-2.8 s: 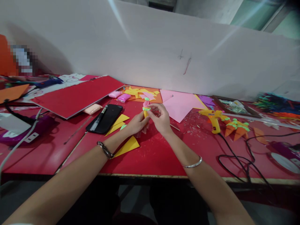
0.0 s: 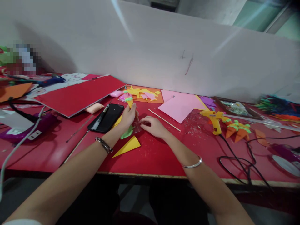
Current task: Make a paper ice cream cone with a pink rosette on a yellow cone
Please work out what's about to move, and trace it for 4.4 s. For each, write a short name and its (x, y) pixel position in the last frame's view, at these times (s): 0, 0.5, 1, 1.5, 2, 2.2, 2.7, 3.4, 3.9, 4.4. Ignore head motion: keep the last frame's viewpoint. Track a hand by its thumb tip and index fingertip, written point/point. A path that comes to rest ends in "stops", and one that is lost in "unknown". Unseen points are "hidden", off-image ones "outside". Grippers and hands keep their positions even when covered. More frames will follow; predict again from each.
yellow paper ice cream cone with pink and green top: (129, 100) (128, 100) (127, 98) (129, 95) (135, 98) (137, 99) (136, 99) (136, 98) (137, 99) (149, 114)
small clear bag of green clay: (129, 132) (128, 132) (139, 125) (145, 115) (146, 111) (145, 111) (146, 110) (145, 111) (144, 114) hidden
left hand: (136, 103)/(136, 108) (135, 103)/(136, 109) (135, 101)/(136, 108) (136, 102)/(136, 108) (139, 102)/(136, 110) (142, 104)/(140, 109) (142, 105)/(144, 107) (142, 106)/(143, 108) (143, 107)/(142, 111) (145, 116)/(143, 114)
right hand: (141, 126)/(138, 125) (137, 126)/(133, 128) (144, 116)/(143, 117) (153, 110)/(152, 111) (157, 107)/(155, 109) (155, 108)/(154, 109) (155, 108)/(153, 108) (156, 107)/(149, 107) (149, 116)/(146, 114) unknown

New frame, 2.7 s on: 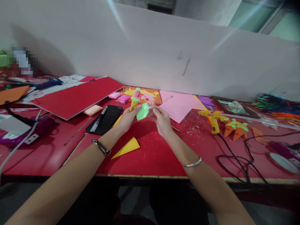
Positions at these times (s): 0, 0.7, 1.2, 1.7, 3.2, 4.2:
yellow paper ice cream cone with pink and green top: (135, 100) (134, 99) (136, 100) (148, 115) (150, 103) (155, 107)
small clear bag of green clay: (145, 111) (144, 112) (143, 115) hidden (146, 123) (146, 116)
left hand: (141, 106)/(142, 108) (141, 107)/(142, 110) (142, 108)/(141, 112) (144, 117)/(142, 115) (150, 113)/(147, 119) (153, 120)/(152, 129)
right hand: (154, 109)/(152, 109) (155, 108)/(148, 108) (148, 117)/(144, 115) unknown

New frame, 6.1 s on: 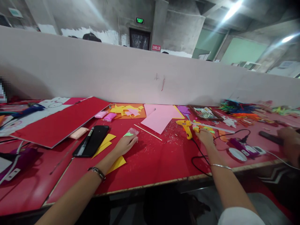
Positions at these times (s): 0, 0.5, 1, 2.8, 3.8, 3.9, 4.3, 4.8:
pink paper sheet: (158, 119) (158, 119) (157, 120) (147, 161) (143, 166) stops
yellow paper triangle: (119, 163) (119, 163) (120, 161) (111, 151) stops
left hand: (138, 138)/(137, 144) (131, 131)/(135, 139) (121, 166)/(124, 154) outside/(176, 196) (129, 174)/(125, 182) (128, 174)/(123, 182) (125, 172)/(121, 182) (125, 172)/(122, 180)
right hand: (196, 132)/(198, 133) (200, 136)/(203, 140) (167, 130)/(161, 123) (169, 178)/(160, 167) (158, 165)/(162, 174) (158, 165)/(163, 174) (158, 163)/(163, 171) (158, 163)/(163, 171)

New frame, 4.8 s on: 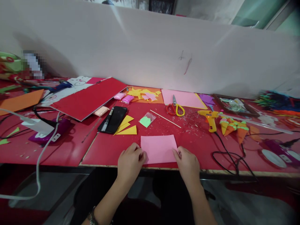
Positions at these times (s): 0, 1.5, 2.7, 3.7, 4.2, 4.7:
pink paper sheet: (159, 149) (160, 144) (169, 146) (164, 158) (153, 150) (158, 156)
left hand: (142, 152)/(140, 158) (137, 176)/(150, 160) (157, 152)/(157, 135) (161, 141)/(153, 142) (143, 137)/(132, 145) (155, 138)/(153, 136)
right hand: (175, 150)/(179, 158) (155, 173)/(150, 159) (182, 141)/(172, 135) (167, 139)/(166, 143) (186, 136)/(184, 139) (162, 139)/(165, 141)

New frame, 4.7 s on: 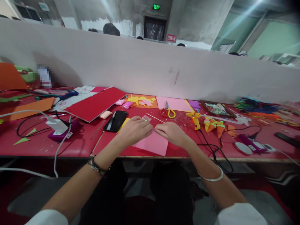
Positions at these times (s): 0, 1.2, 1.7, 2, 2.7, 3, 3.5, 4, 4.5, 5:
pink paper sheet: (153, 142) (152, 144) (152, 141) (157, 129) (149, 135) (150, 137) (150, 138) (149, 132) (149, 135) (148, 137)
left hand: (150, 129)/(149, 128) (148, 134)/(142, 138) (147, 133)/(146, 136) (136, 125)/(139, 123) (154, 143)/(152, 143) (153, 147)/(151, 145) (153, 143)/(150, 144) (136, 125)/(132, 111) (143, 112)/(138, 122) (146, 114)/(140, 122)
right hand: (155, 130)/(158, 133) (161, 132)/(160, 134) (162, 131)/(160, 132) (172, 123)/(170, 126) (146, 148)/(151, 138) (146, 152)/(150, 141) (149, 149)/(147, 138) (163, 127)/(158, 123) (163, 125)/(161, 123) (164, 123)/(164, 131)

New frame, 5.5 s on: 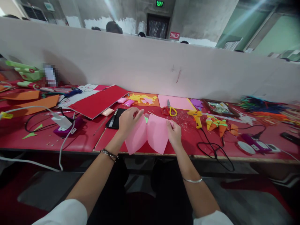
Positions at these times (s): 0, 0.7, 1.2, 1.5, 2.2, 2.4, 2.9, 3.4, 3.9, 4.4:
pink paper sheet: (148, 133) (150, 131) (171, 127) (173, 133) (161, 135) (161, 135) (158, 137) stops
pink paper half sheet: hidden hidden (134, 127) (127, 116) (138, 113) stops
left hand: (143, 112)/(139, 116) (134, 124)/(135, 128) (126, 120)/(126, 127) (119, 113)/(120, 117) (154, 144)/(155, 129) (155, 146)/(155, 130) stops
right hand: (168, 121)/(165, 126) (167, 128)/(165, 131) (180, 125)/(176, 129) (179, 129)/(177, 129) (171, 135)/(165, 133) (171, 140)/(165, 138) (160, 134)/(160, 137) (157, 134)/(159, 136) stops

